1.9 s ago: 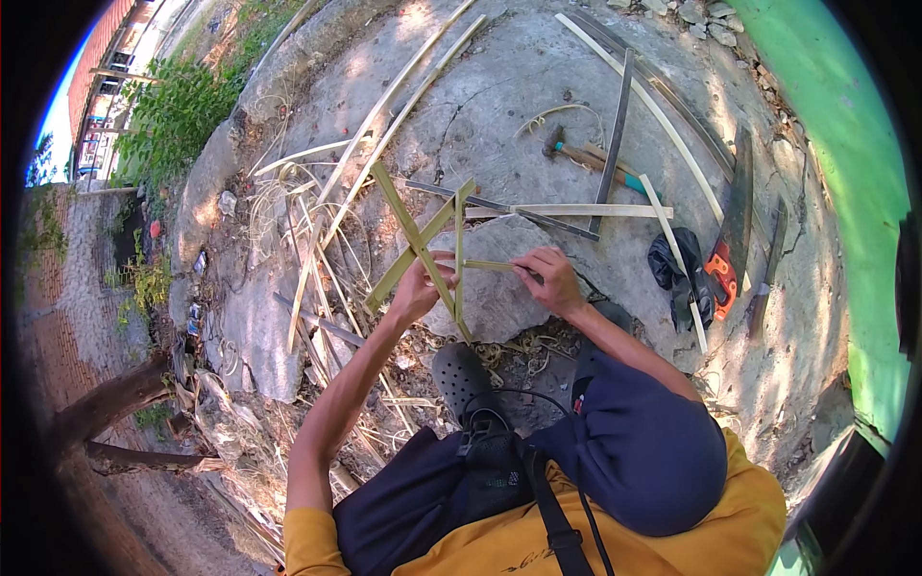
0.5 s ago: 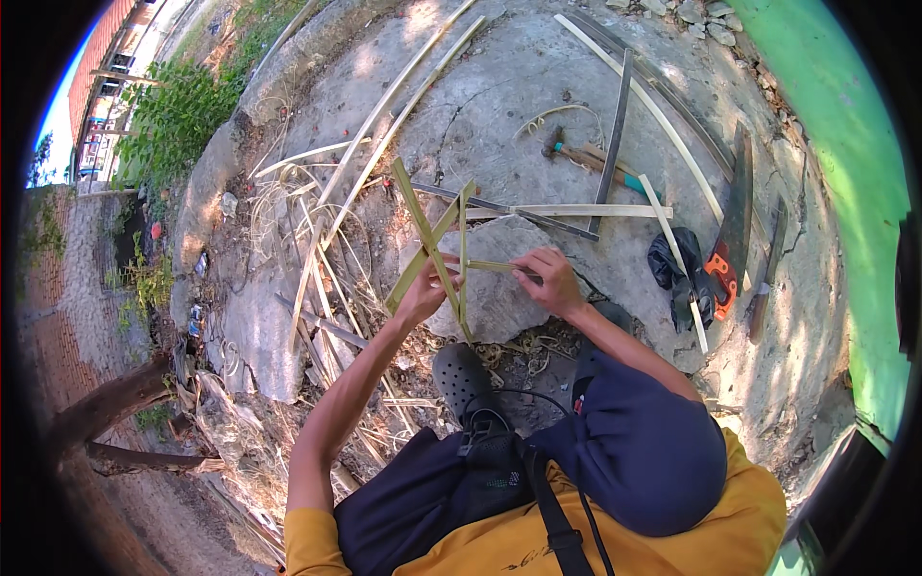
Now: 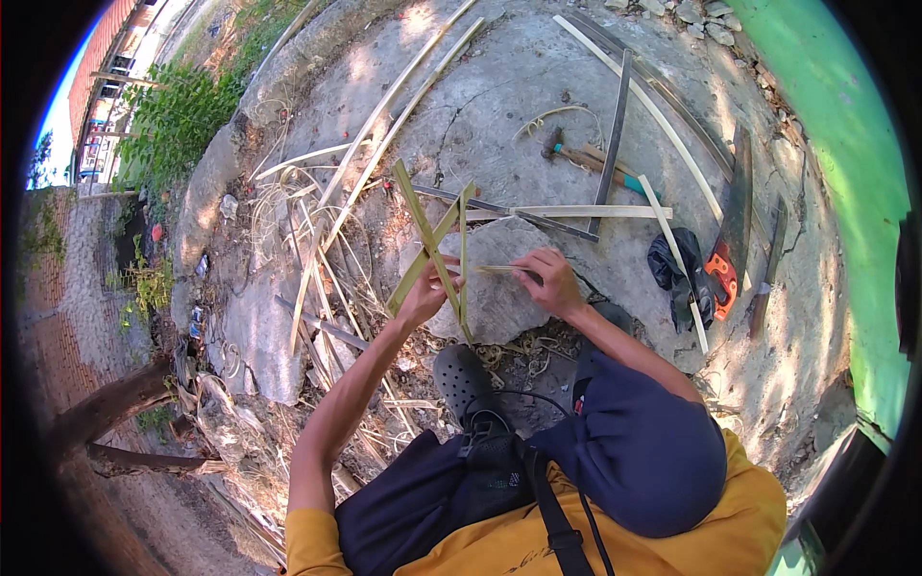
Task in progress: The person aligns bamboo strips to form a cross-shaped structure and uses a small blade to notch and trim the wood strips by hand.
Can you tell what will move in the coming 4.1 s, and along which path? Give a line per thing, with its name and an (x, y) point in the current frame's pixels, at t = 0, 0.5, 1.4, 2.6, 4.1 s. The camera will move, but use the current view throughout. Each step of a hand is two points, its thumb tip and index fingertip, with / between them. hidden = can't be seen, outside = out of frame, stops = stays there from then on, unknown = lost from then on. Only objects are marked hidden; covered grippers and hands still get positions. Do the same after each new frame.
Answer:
cross-shaped bamboo frame: (431, 245) (423, 246) (479, 235) (434, 240) (432, 241)
short flat bamboo strip: (503, 269) (474, 252) (502, 252) (489, 268) (490, 266)
right hand: (518, 271)/(517, 263) (498, 257)/(493, 242) (516, 259)/(513, 246) (510, 278)/(501, 258) (515, 274)/(505, 258)

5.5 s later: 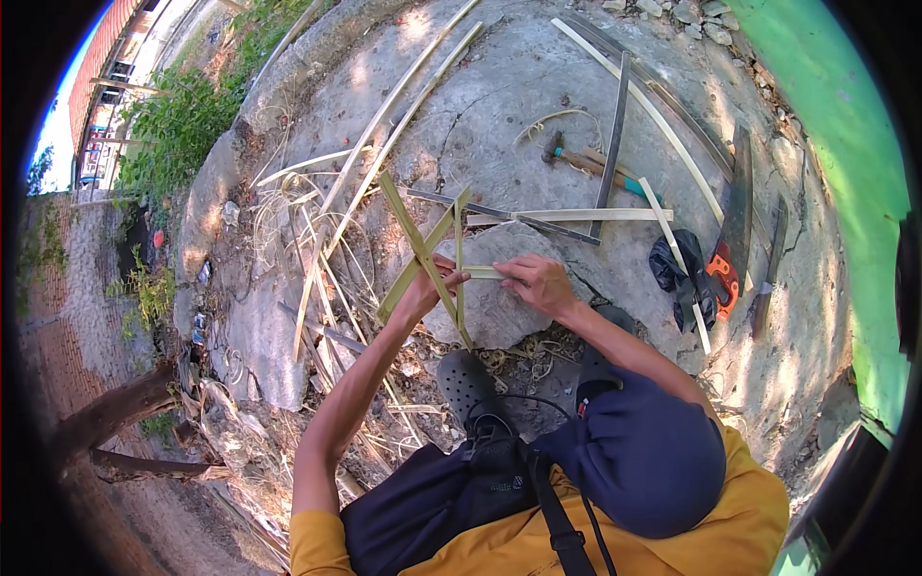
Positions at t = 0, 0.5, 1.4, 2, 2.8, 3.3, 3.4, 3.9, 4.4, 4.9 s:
cross-shaped bamboo frame: (424, 252) (425, 251) (425, 250) (430, 248) (433, 246) (432, 248) (439, 244) (406, 244) (422, 320) (419, 273)
short flat bamboo strip: (487, 274) (493, 273) (500, 271) (501, 271) (503, 272) (500, 271) (503, 268) (587, 198) (521, 276) (522, 296)
left hand: (468, 267)/(455, 268) (470, 266)/(456, 268) (470, 265)/(457, 268) (471, 265)/(457, 267) (471, 267)/(456, 266) (448, 288)/(457, 267) (467, 303)/(462, 268) (402, 300)/(406, 282) (402, 304)/(403, 299) (414, 272)/(410, 275)
right hand: (506, 283)/(497, 263) (507, 283)/(501, 248) (526, 281)/(526, 263) (527, 281)/(527, 263) (528, 280)/(527, 263) (527, 281)/(525, 264) (530, 280)/(527, 263) (582, 235)/(588, 223) (539, 267)/(532, 257) (539, 287)/(531, 277)

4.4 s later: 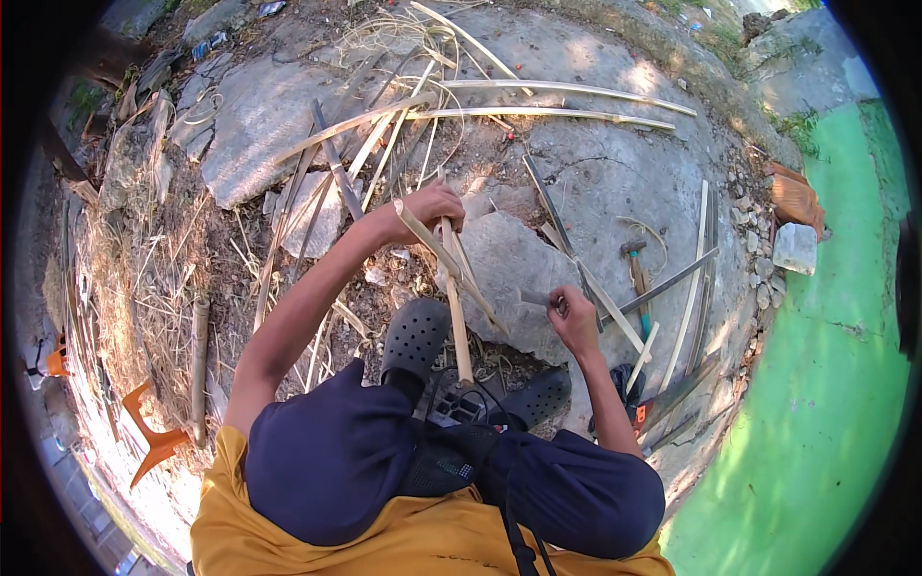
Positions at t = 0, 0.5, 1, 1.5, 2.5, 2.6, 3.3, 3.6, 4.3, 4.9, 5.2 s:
cross-shaped bamboo frame: (447, 256) (473, 218) (464, 227) (486, 235) (429, 191) (432, 192) (454, 191) (473, 196) (488, 195) (478, 193) (471, 191)
short flat bamboo strip: (534, 298) (518, 311) (516, 311) (515, 307) (527, 320) stops
left hand: (445, 227)/(451, 226) (470, 212)/(466, 212) (466, 207)/(465, 173) (485, 272)/(468, 207) (482, 277)/(495, 231) (482, 276)/(497, 231) (484, 298)/(525, 258) (500, 288)/(530, 271) (508, 279)/(531, 276) (497, 339)/(538, 271) (492, 335)/(539, 266)
right hand: (552, 305)/(556, 295) (536, 317)/(539, 306) (525, 320)/(536, 312) (518, 320)/(528, 310) (538, 342)/(550, 321) (540, 343)/(552, 322) (541, 346)/(553, 323) (538, 344)/(548, 320) (547, 333)/(550, 305) (556, 328)/(560, 300) (548, 333)/(551, 314)

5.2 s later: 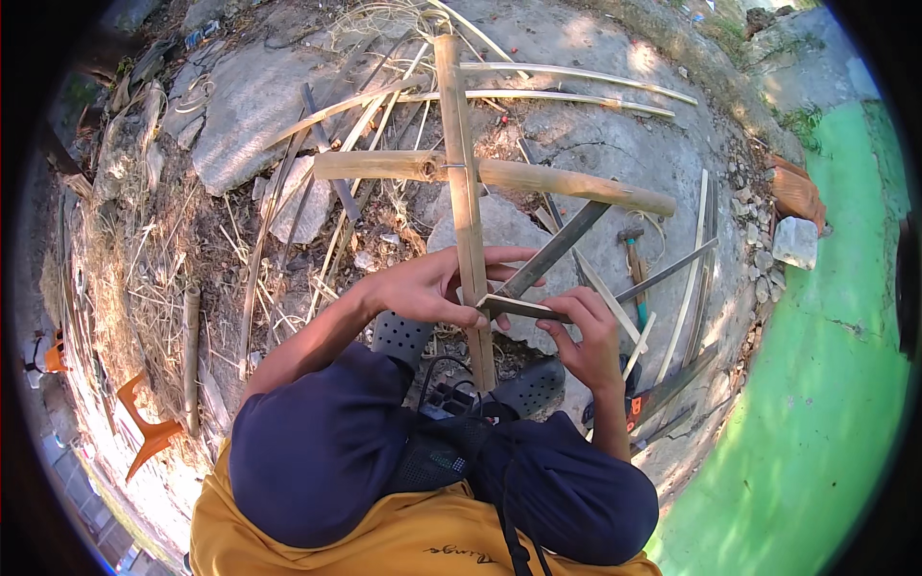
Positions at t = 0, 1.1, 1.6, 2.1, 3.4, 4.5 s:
cross-shaped bamboo frame: (461, 170) (482, 158) (512, 190) (512, 197) (540, 269) (535, 242)
short flat bamboo strip: (526, 308) (518, 295) (521, 345) (523, 341) (524, 312) (535, 288)
left hand: (481, 321)/(532, 250) (505, 267)/(502, 254) (514, 296)/(510, 289) (514, 296)/(511, 291) (507, 279)/(521, 266) (491, 245)/(504, 235)
right hand: (542, 320)/(545, 300) (523, 314)/(521, 300) (521, 306)/(519, 296) (522, 310)/(519, 303) (529, 291)/(529, 284) (547, 282)/(561, 272)

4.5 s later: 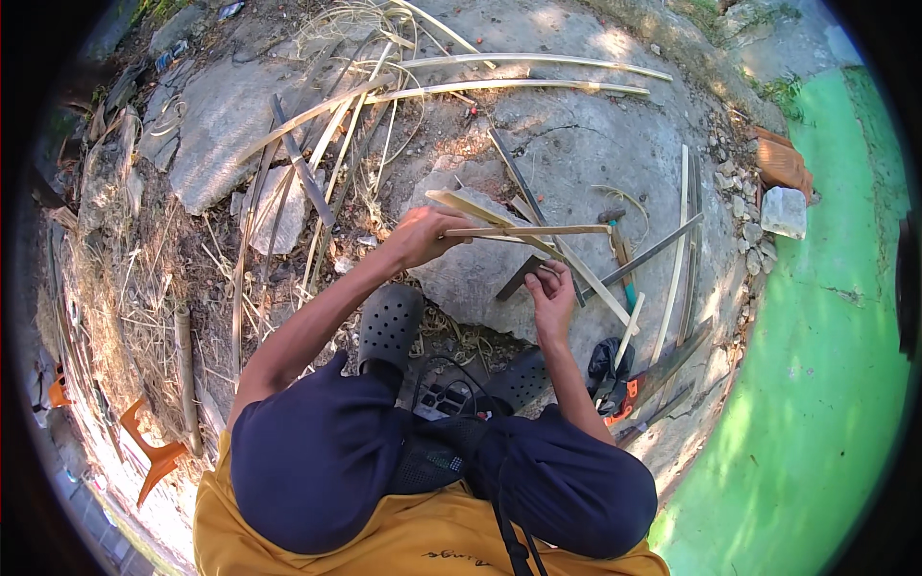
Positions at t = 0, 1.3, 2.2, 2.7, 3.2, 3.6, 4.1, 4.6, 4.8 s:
cross-shaped bamboo frame: (511, 232) (492, 248) (490, 236) (487, 238) (486, 239) (487, 238) (489, 250) (480, 264) (486, 268)
short flat bamboo strip: (517, 278) (485, 286) (483, 275) (482, 273) (484, 274) (484, 274) (484, 280) stops
left hand: (467, 239)/(479, 228) (471, 254)/(483, 236) (470, 245)/(474, 231) (468, 243)/(476, 229) (472, 244)/(477, 231) (470, 241)/(474, 230) (475, 247)/(476, 238) (472, 258)/(474, 241) (469, 268)/(478, 239)
right hand: (528, 271)/(542, 259) (492, 272)/(496, 257) (488, 262)/(492, 251) (491, 259)/(492, 249) (492, 257)/(494, 249) (492, 257)/(494, 250) (491, 258)/(491, 249) (485, 262)/(487, 252) (489, 263)/(489, 259)

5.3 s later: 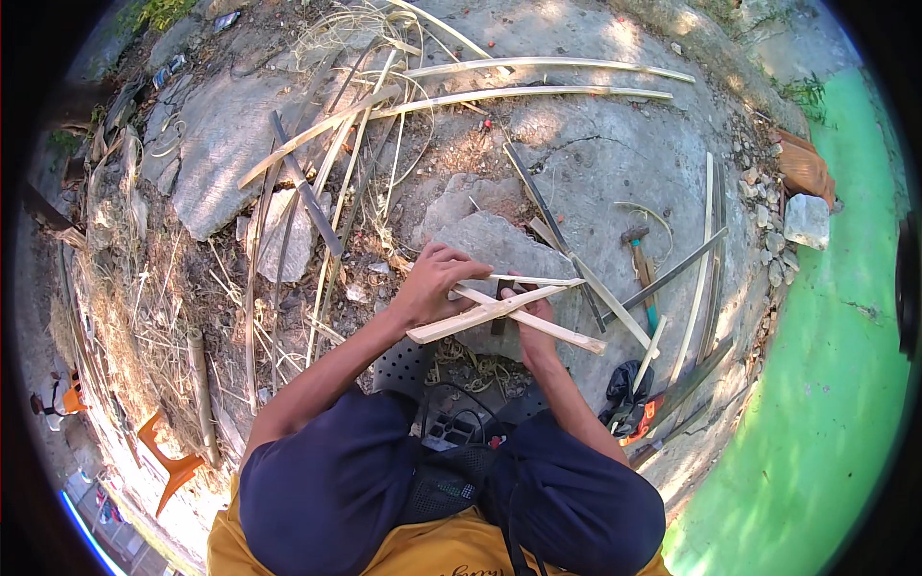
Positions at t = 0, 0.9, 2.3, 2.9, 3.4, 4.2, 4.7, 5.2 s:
cross-shaped bamboo frame: (503, 307) (504, 308) (504, 299) (500, 286) (502, 289) (501, 288) (445, 155) (339, 188)
short flat bamboo strip: (500, 320) (498, 322) (498, 315) (497, 308) (501, 308) (499, 306) (556, 314) (605, 284)
left hand: (473, 302)/(487, 266) (470, 295)/(489, 273) (490, 281)/(487, 275) (487, 280)/(486, 271) (484, 285)/(488, 272) (482, 282)/(486, 271) (434, 210)/(434, 198) (364, 248)/(369, 233)
right hand: (503, 289)/(509, 270) (502, 291)/(513, 273) (508, 289)/(516, 272) (501, 289)/(502, 278) (503, 290)/(503, 281) (501, 291)/(497, 284) (556, 307)/(553, 305) (614, 324)/(617, 311)

